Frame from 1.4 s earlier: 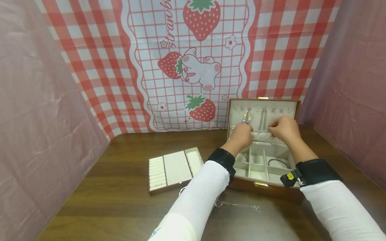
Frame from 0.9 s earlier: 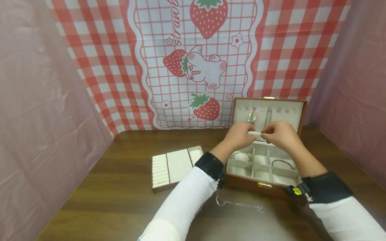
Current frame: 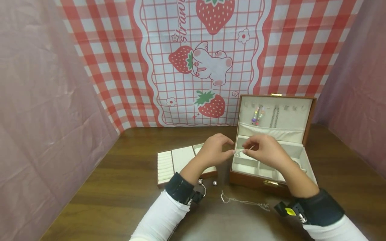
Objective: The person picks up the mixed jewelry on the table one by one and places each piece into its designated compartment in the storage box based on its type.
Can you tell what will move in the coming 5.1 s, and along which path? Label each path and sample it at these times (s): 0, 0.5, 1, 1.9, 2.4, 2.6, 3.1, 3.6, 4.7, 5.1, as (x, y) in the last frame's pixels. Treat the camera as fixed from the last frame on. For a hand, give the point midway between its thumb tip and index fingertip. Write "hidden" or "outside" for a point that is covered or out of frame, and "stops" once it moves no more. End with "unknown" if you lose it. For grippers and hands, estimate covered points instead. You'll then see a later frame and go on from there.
thin silver pendant necklace: (244, 202) (244, 202) (244, 202) (223, 201) (220, 202) (217, 199) (234, 190) (239, 179) (233, 139) (229, 153)
left hand: (236, 147) (226, 147) (227, 152) (229, 156) (229, 156) (228, 155) (231, 151) (245, 157) (218, 143) (215, 137)
right hand: (246, 149) (238, 161) (227, 185) (228, 199) (227, 199) (222, 196) (228, 169) (243, 152) (290, 121) (261, 139)

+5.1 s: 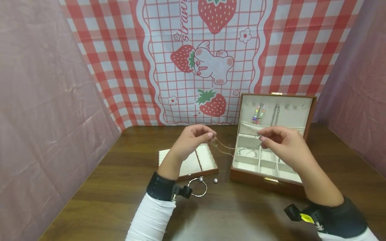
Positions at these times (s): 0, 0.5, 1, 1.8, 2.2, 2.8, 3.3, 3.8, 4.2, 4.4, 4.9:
thin silver pendant necklace: (230, 151) (228, 167) (237, 176) (234, 183) (243, 181) (231, 173) (229, 169) (234, 174) (238, 175) (243, 173) (271, 151)
left hand: (217, 135) (222, 139) (234, 151) (237, 156) (234, 157) (233, 149) (235, 151) (235, 153) (239, 157) (239, 156) (241, 160)
right hand: (262, 137) (248, 159) (244, 165) (236, 160) (250, 146) (246, 158) (236, 158) (240, 153) (244, 150) (249, 147) (276, 127)

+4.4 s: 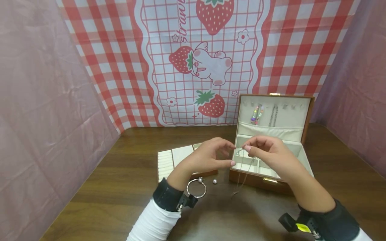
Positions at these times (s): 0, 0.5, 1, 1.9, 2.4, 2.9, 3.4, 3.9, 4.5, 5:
thin silver pendant necklace: (242, 174) (269, 151) (282, 134) (285, 117) (293, 113) (292, 113) (290, 115) stops
right hand: (247, 147) (274, 128) (290, 109) (291, 95) (298, 90) (296, 92) (295, 99) (300, 104) (301, 115) (299, 124)

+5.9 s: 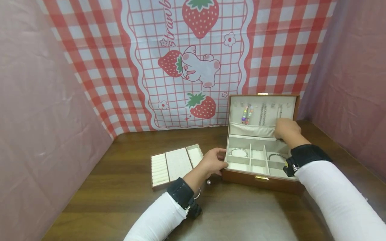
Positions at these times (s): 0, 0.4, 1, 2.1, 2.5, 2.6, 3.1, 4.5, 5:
left hand: (230, 158) (230, 159) (232, 151) (260, 124) (259, 129) (259, 130) (262, 131) (259, 135) (259, 136)

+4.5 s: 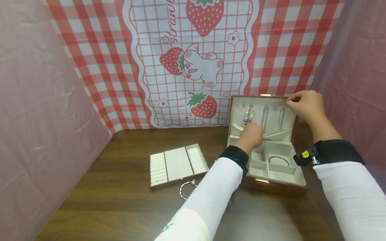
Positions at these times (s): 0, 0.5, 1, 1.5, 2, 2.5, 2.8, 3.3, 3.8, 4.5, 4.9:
left hand: (260, 137) (260, 138) (260, 137) (259, 131) (242, 136) (218, 146) (208, 151) (201, 156) (194, 155) (190, 152) (191, 152)
right hand: (291, 101) (288, 118) (285, 118) (266, 126) (245, 135) (230, 146) (221, 152) (208, 169) (199, 191) (199, 199) (200, 198)

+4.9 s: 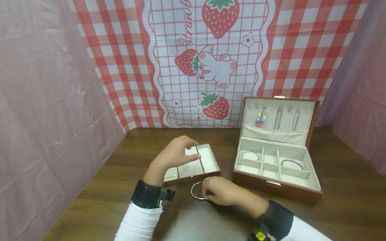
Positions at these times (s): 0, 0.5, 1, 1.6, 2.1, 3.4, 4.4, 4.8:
twisted silver bangle: (200, 191) (199, 189) (206, 165) (215, 139) (215, 139) (228, 134) (255, 130) (247, 131)
left hand: (203, 151) (203, 151) (202, 147) (208, 138) (208, 141) (222, 139) (241, 159) (241, 163)
right hand: (210, 197) (208, 187) (215, 166) (226, 148) (226, 148) (241, 134) (262, 123) (253, 126)

